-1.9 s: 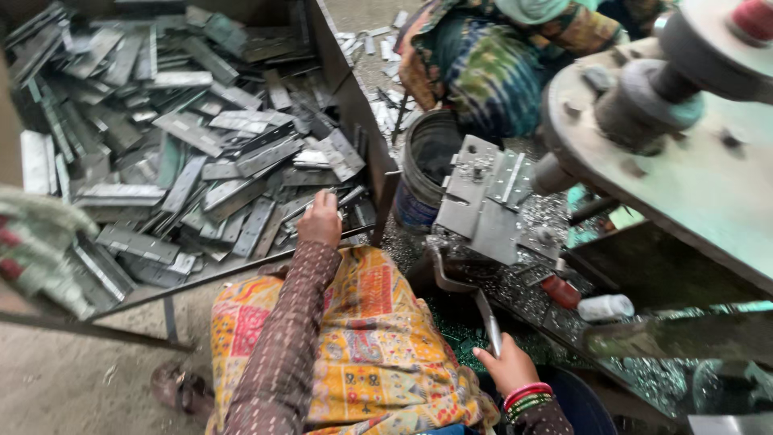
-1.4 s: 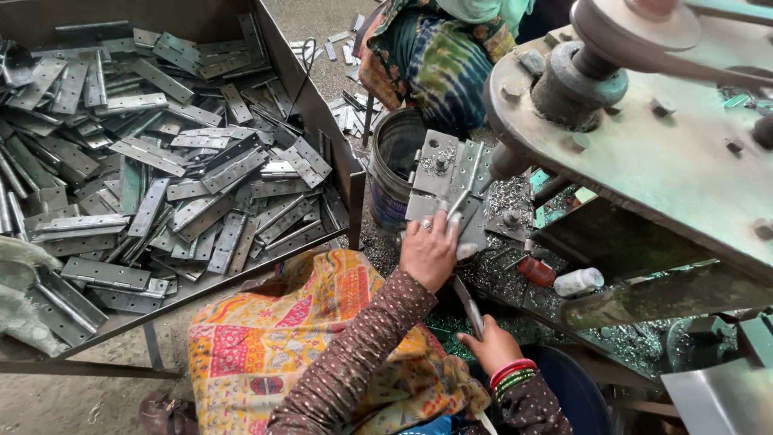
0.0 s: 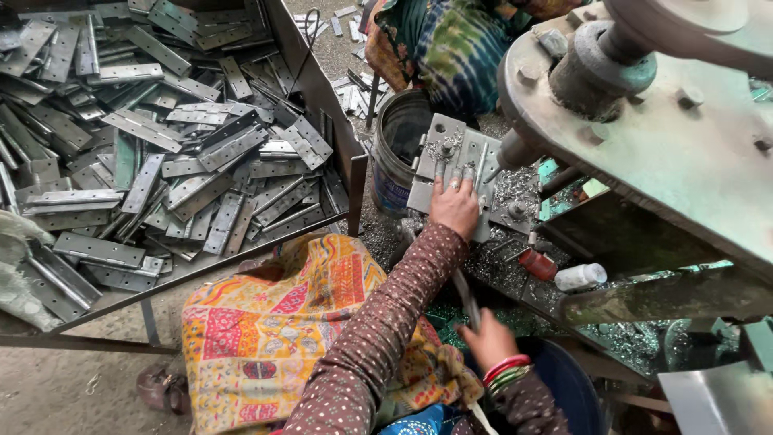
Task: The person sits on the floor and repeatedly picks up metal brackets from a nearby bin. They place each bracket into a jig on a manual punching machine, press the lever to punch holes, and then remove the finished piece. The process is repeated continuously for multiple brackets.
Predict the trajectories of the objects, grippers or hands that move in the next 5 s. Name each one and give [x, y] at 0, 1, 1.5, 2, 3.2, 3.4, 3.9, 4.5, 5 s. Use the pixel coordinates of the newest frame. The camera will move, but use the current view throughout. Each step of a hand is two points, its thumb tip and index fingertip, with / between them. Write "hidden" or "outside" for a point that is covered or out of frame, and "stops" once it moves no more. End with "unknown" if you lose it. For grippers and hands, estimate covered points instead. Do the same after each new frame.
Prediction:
steel hinge bracket: [479, 164] [469, 209] [460, 204] [475, 212] [481, 176] [483, 167] [486, 161] stops
bent metal machine lever: [466, 298] [467, 305] [473, 300] [469, 303] [452, 317] [467, 302] [468, 312] [474, 304] [471, 302]
left hand: [471, 204]/[469, 199] [462, 238]/[462, 222] [502, 223]/[495, 219] [473, 233]/[463, 210] [476, 204]/[472, 193] [464, 209]/[465, 201] [428, 203]/[428, 189] [293, 202]/[294, 185] [290, 209]/[286, 186]

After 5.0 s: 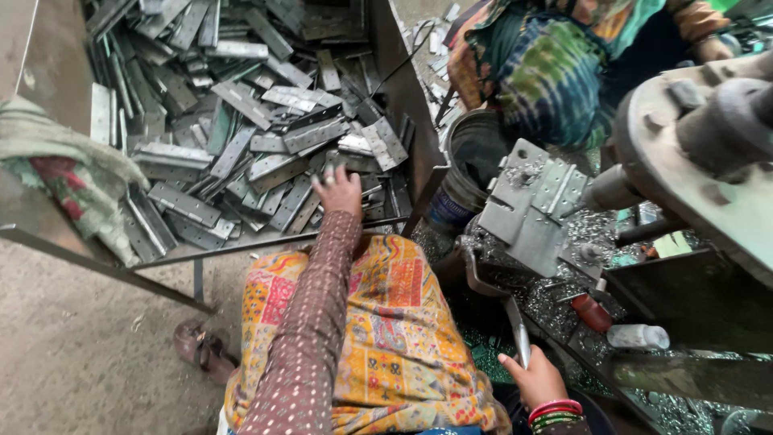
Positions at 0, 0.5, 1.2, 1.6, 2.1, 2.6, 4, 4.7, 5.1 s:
steel hinge bracket: [344, 176] [539, 225] [558, 240] [559, 220] [561, 201] [563, 197] [553, 226] [556, 206] [560, 191]
bent metal machine lever: [518, 329] [521, 325] [499, 343] [499, 341] [502, 336] [516, 330] [493, 333] [508, 328] [505, 326]
left hand: [354, 198]/[355, 175] [525, 239]/[526, 208] [546, 253]/[541, 235] [539, 241]/[538, 228] [538, 230]/[535, 226] [547, 242]/[548, 229] [539, 242]/[536, 229] [538, 237]/[534, 231] [537, 224]/[537, 221]
right hand: [501, 358]/[519, 366] [501, 353]/[524, 358] [487, 359]/[509, 357] [486, 358]/[504, 359] [482, 360]/[501, 363] [494, 361]/[512, 369] [481, 354]/[496, 357] [489, 358]/[506, 363] [484, 357]/[503, 360]

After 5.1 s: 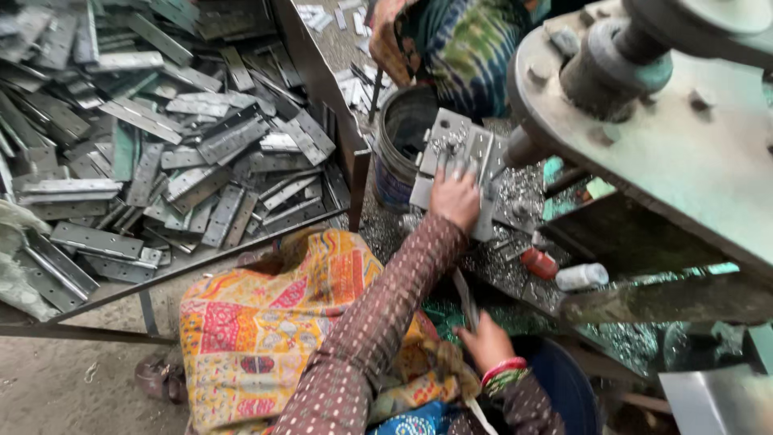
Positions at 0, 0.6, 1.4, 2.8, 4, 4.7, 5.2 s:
steel hinge bracket: hidden hidden [292, 200] [476, 199] [486, 172] [478, 181] [468, 195]
bent metal machine lever: [466, 298] [474, 303] [474, 300] [470, 301] [454, 312] [466, 304] [471, 305]
left hand: [471, 196]/[471, 193] [340, 186]/[332, 170] [287, 198]/[285, 180] [478, 229]/[468, 214] [480, 197]/[477, 189] [472, 217]/[471, 205] [502, 216]/[495, 213]

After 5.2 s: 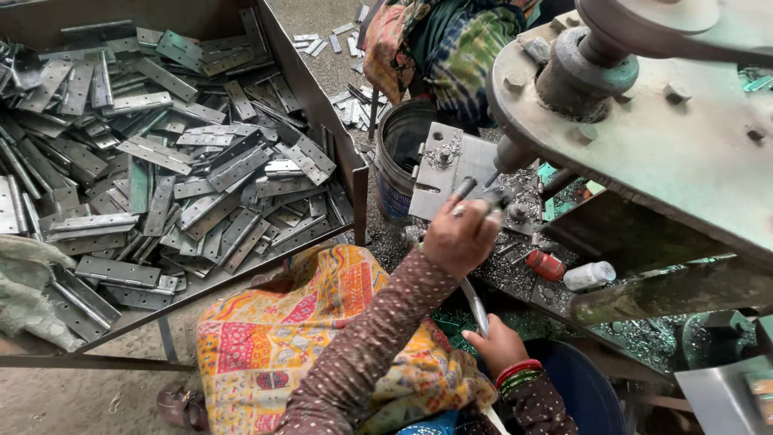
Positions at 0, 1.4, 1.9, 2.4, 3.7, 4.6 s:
steel hinge bracket: [464, 196] [474, 204] [475, 187] [480, 172] [481, 160] [481, 160]
steel hinge bracket: hidden hidden hidden hidden [290, 182] [450, 196]
left hand: [494, 214]/[487, 212] [469, 234]/[465, 219] [469, 210]/[463, 201] [472, 201]/[468, 195] [286, 182]/[278, 165] [438, 204]/[415, 179]

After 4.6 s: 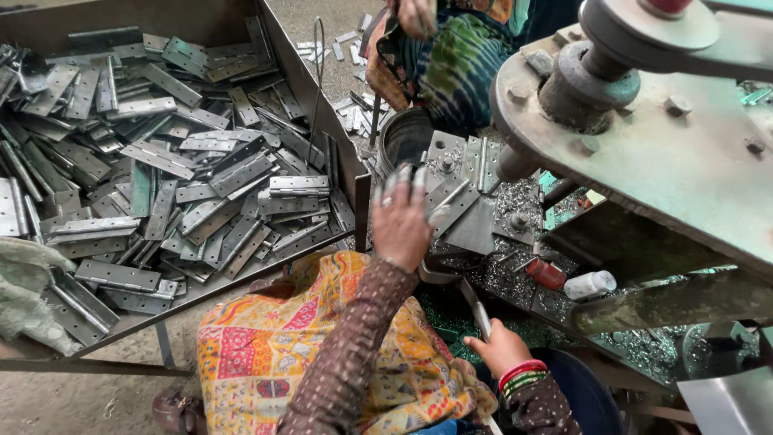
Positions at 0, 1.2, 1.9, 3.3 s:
steel hinge bracket: [449, 203] [475, 192] [476, 187] [471, 182]
bent metal machine lever: [477, 309] [464, 321] [470, 316] [474, 307]
left hand: [438, 211]/[415, 186] [470, 219]/[463, 214] [469, 214]/[466, 211] [469, 224]/[462, 218]
right hand: [466, 340]/[490, 336] [459, 346]/[475, 343] [456, 348]/[477, 342] [466, 331]/[486, 332]

